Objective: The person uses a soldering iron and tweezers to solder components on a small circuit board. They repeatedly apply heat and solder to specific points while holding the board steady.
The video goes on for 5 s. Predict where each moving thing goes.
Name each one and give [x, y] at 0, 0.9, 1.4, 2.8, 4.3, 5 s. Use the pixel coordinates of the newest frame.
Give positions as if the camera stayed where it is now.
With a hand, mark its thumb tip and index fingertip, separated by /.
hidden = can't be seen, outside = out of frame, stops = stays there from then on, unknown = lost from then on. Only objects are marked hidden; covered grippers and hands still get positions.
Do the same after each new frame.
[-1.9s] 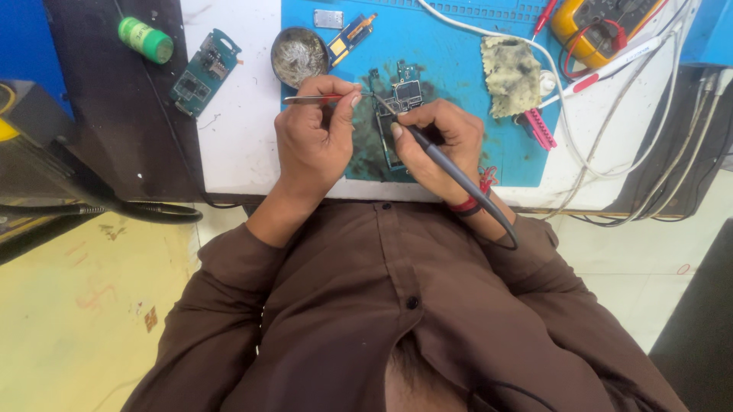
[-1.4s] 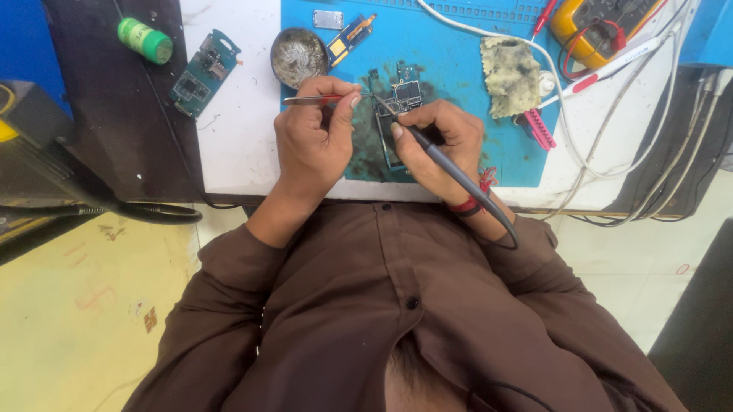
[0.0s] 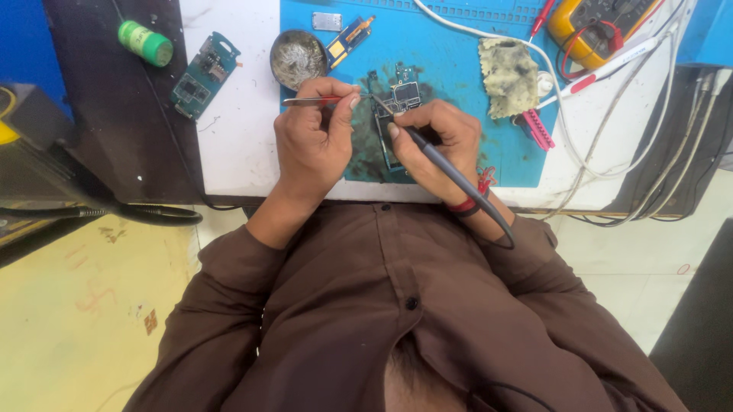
grey soldering iron: [440, 159] [440, 159] [440, 160] [440, 158] [434, 168] [428, 171]
right hand: [397, 126]/[403, 121] [398, 126]/[404, 120] [398, 126]/[404, 121] [399, 124]/[406, 120] [397, 135]/[406, 133] [392, 137]/[400, 135]

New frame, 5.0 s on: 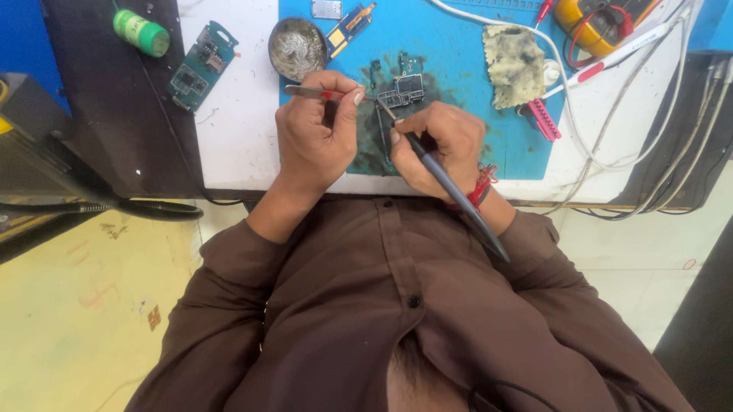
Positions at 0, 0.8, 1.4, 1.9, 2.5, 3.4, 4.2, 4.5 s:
grey soldering iron: [434, 167] [451, 156] [443, 154] [441, 155] [439, 156] stops
right hand: [397, 133]/[405, 131] [411, 126]/[413, 123] [403, 125]/[406, 122] stops

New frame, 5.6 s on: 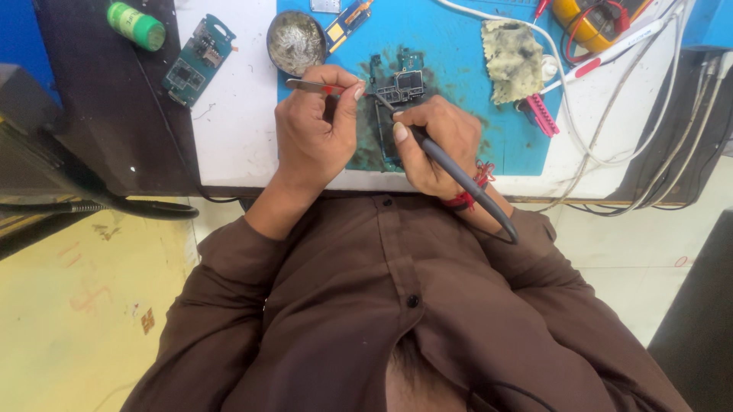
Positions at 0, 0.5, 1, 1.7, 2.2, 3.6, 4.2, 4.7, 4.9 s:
grey soldering iron: [440, 156] [441, 157] [441, 157] [441, 157] [439, 158] [456, 152] [445, 155] [440, 154] [440, 154]
right hand: [401, 123]/[405, 120] [402, 122]/[407, 121] [402, 123]/[406, 120] [402, 123]/[406, 120] [402, 124]/[405, 123] [415, 114]/[427, 104] [406, 120]/[415, 121] stops

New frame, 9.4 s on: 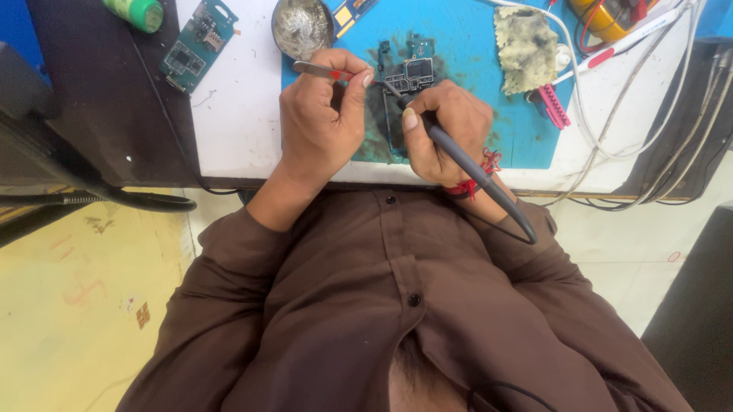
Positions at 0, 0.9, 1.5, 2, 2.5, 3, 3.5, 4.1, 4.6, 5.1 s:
grey soldering iron: [449, 145] [451, 146] [450, 146] [452, 146] [470, 134] [477, 127] [474, 128] [472, 126] [473, 125] [472, 134]
metal tweezers with red band: [333, 73] [332, 73] [334, 73] [333, 73] [333, 75] [236, 78] [251, 49] [260, 46] [235, 47] [346, 95]
left hand: [367, 72]/[359, 70] [367, 72]/[359, 70] [367, 72]/[359, 70] [367, 72]/[359, 70] [368, 72]/[359, 72] [283, 56]/[280, 39] [287, 31]/[281, 18] [296, 29]/[291, 17] [278, 30]/[279, 23] [374, 86]/[370, 81]
right hand: [411, 106]/[418, 110] [411, 107]/[420, 110] [411, 107]/[419, 113] [412, 107]/[419, 113] [430, 92]/[438, 86] [434, 83]/[445, 71] [430, 83]/[442, 72] [427, 84]/[438, 70] [430, 84]/[439, 73] [428, 102]/[435, 102]

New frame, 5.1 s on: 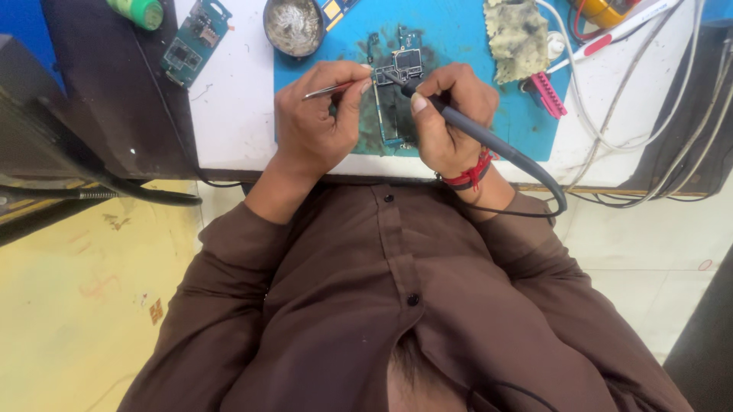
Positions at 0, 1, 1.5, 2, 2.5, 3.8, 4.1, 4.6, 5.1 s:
right hand: [420, 93]/[428, 93] [408, 95]/[419, 92] stops

